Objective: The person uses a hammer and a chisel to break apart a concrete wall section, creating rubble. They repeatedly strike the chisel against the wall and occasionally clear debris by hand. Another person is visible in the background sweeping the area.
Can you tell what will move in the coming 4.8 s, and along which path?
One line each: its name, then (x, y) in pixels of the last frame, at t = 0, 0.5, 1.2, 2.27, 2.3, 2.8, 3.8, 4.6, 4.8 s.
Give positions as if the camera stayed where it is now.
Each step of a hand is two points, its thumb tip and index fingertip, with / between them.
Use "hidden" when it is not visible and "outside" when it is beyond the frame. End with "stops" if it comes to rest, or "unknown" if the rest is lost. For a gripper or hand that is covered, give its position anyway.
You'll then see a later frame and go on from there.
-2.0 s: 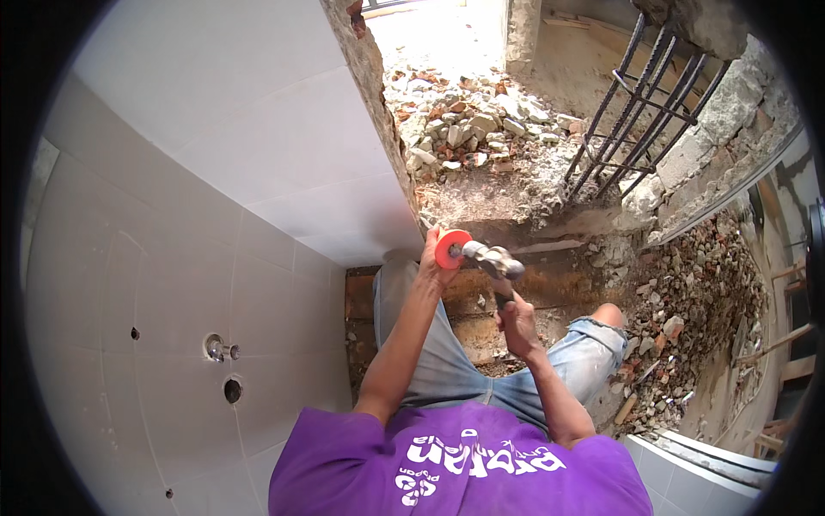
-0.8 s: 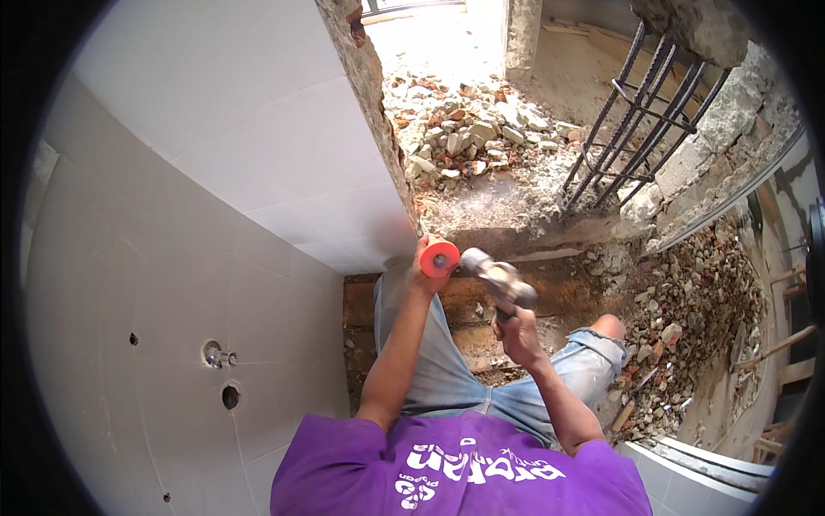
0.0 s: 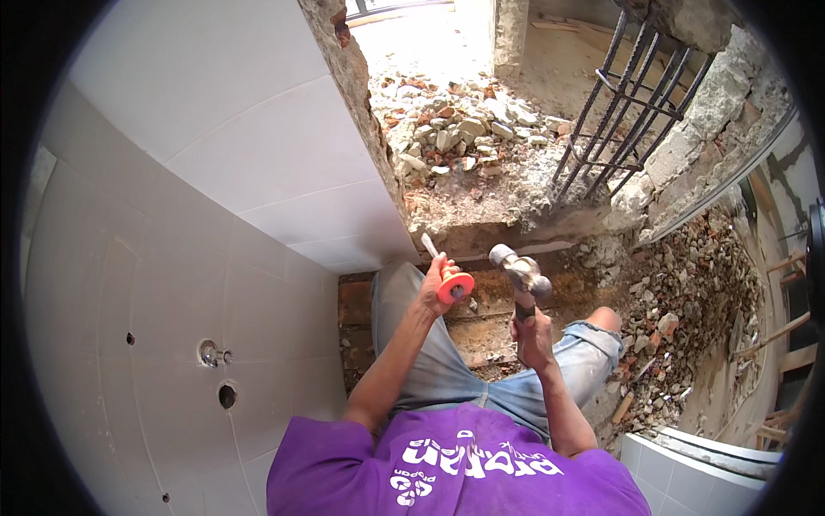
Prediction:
ball-peen hammer with wooden handle: (523, 289) (563, 372) (479, 285) (572, 323) (585, 332) (495, 290) (490, 280) (490, 265) (562, 261)
chisel with orange hand guard: (450, 280) (438, 266) (437, 254) (434, 255) (433, 254) (434, 249) (446, 254) (439, 237) (450, 237)
left hand: (445, 253)/(448, 261) (422, 243)/(429, 250) (429, 238)/(435, 245) (424, 232)/(428, 241) (422, 230)/(427, 240) (423, 226)/(429, 232) (434, 228)/(440, 236) (425, 216)/(442, 220) (436, 213)/(451, 217)
right hand: (530, 317)/(513, 315) (517, 361)/(523, 348) (486, 306)/(483, 314) (563, 350)/(528, 322) (581, 361)/(536, 321) (491, 313)/(490, 315) (498, 305)/(490, 313) (498, 279)/(488, 293) (573, 285)/(538, 281)

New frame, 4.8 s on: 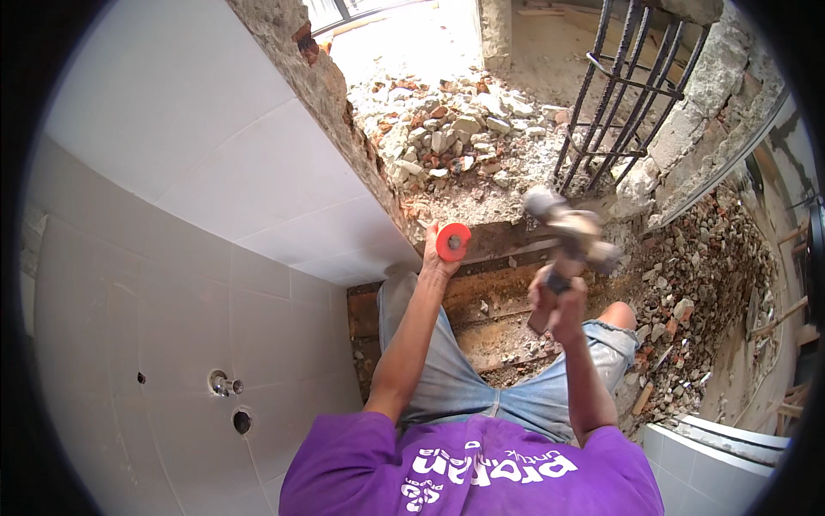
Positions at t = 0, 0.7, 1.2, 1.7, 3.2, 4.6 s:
ball-peen hammer with wooden handle: (566, 263) (542, 251) (663, 275) (749, 323) (670, 332) (687, 273)
chisel with orange hand guard: (450, 241) (459, 254) (474, 241) (449, 225) (438, 231) (461, 245)
left hand: (433, 218)/(449, 222) (449, 229)/(453, 238) (453, 221)/(464, 224) (427, 209)/(439, 208) (417, 219)/(433, 214) (443, 226)/(449, 232)
right hand: (578, 290)/(542, 285) (548, 272)/(529, 280) (680, 311)/(632, 247) (737, 375)/(740, 266) (656, 356)/(643, 302) (693, 295)/(676, 255)

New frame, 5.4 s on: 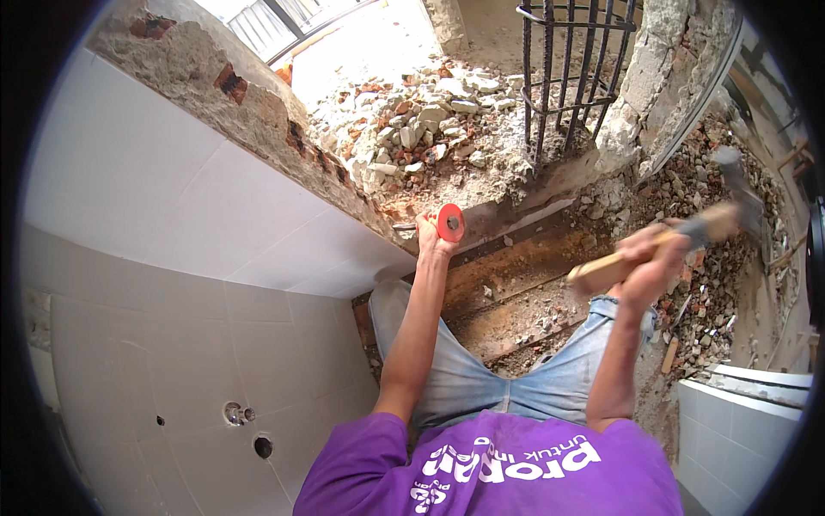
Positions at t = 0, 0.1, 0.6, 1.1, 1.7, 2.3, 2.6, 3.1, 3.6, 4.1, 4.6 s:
ball-peen hammer with wooden handle: (690, 233) (725, 266) (649, 243) (562, 254) (560, 258) (556, 261) (480, 275) (548, 259) (557, 302) (570, 319) (556, 324)
chisel with orange hand guard: (446, 223) (450, 220) (442, 231) (446, 229) (440, 236) (433, 235) (437, 255) (443, 250) (473, 233) (475, 288) (483, 283)
left hand: (423, 210)/(436, 207) (426, 207)/(440, 203) (423, 215)/(436, 213) (424, 213)/(439, 210) (417, 218)/(432, 216) (416, 218)/(431, 215) (427, 226)/(440, 237) (430, 231)/(436, 237) (464, 211)/(467, 217) (467, 268)/(473, 275) (486, 260)/(490, 269)
right hand: (686, 238)/(666, 223) (735, 273)/(717, 241) (635, 246)/(617, 237) (546, 274)/(548, 264) (560, 270)/(544, 259) (540, 276)/(531, 269) (475, 291)/(478, 299) (542, 279)/(536, 275) (550, 324)/(546, 320) (557, 338)/(552, 346) (536, 353)/(539, 356)

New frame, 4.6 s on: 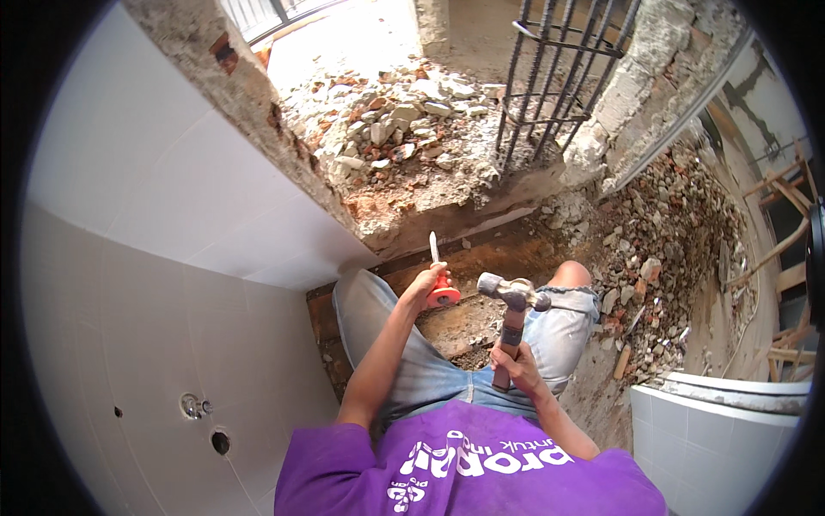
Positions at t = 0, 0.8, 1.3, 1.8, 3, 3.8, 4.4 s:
ball-peen hammer with wooden handle: (513, 325) (503, 324) (491, 329) (475, 326) (506, 361) (480, 358) (456, 338)
chisel with orange hand guard: (441, 284) (439, 304) (448, 315) (445, 313) (441, 309) (440, 312) (416, 288)
left hand: (445, 261)/(448, 270) (442, 287)/(446, 292) (454, 292)/(465, 296) (450, 290)/(455, 290) (444, 294)/(450, 301) (446, 309)/(445, 308) (416, 293)/(420, 297)
right hand: (493, 352)/(496, 355) (490, 356)/(492, 354) (484, 361)/(486, 358) (474, 357)/(479, 354) (491, 381)/(493, 381) (476, 378)/(479, 371) (461, 369)/(465, 363)

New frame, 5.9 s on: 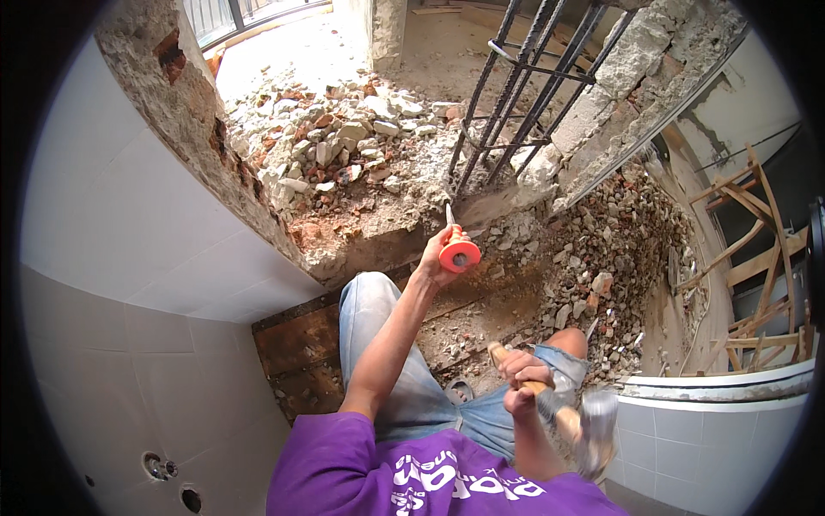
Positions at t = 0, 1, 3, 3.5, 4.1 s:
ball-peen hammer with wooden handle: (557, 410) (537, 407) (627, 415) (580, 357) (571, 360)
chisel with orange hand guard: (458, 250) (460, 248) (467, 229) stops
right hand: (524, 398)/(519, 375) (503, 383)/(498, 365) (613, 440)/(588, 365) (568, 394)/(535, 339) (558, 392)/(527, 335)

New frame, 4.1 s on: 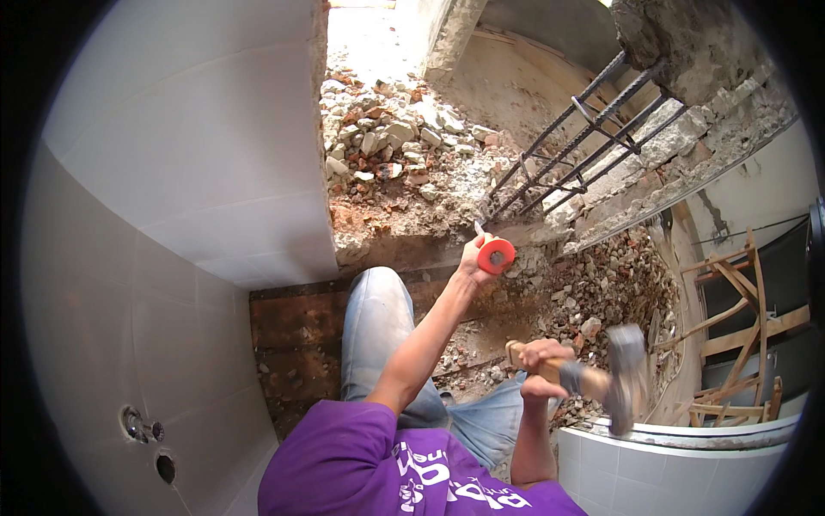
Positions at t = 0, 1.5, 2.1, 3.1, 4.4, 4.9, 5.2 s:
ball-peen hammer with wooden handle: (580, 378) (545, 325) (619, 354) (562, 324) (572, 417) (525, 389) (503, 297)
chisel with orange hand guard: (494, 253) (498, 252) (498, 246) (500, 245) (473, 258) (473, 256) (478, 250)
left hand: (485, 232)/(488, 238) (490, 233)/(493, 238) (490, 230)/(492, 232) (489, 227)/(493, 232) (468, 237)/(476, 240) (470, 233)/(474, 239) (477, 233)/(482, 237)
right hand: (567, 403)/(545, 352) (546, 346)/(515, 343) (615, 378)/(583, 338) (564, 347)/(531, 339) (555, 439)/(545, 383) (495, 361)/(497, 356) (501, 328)/(497, 330)

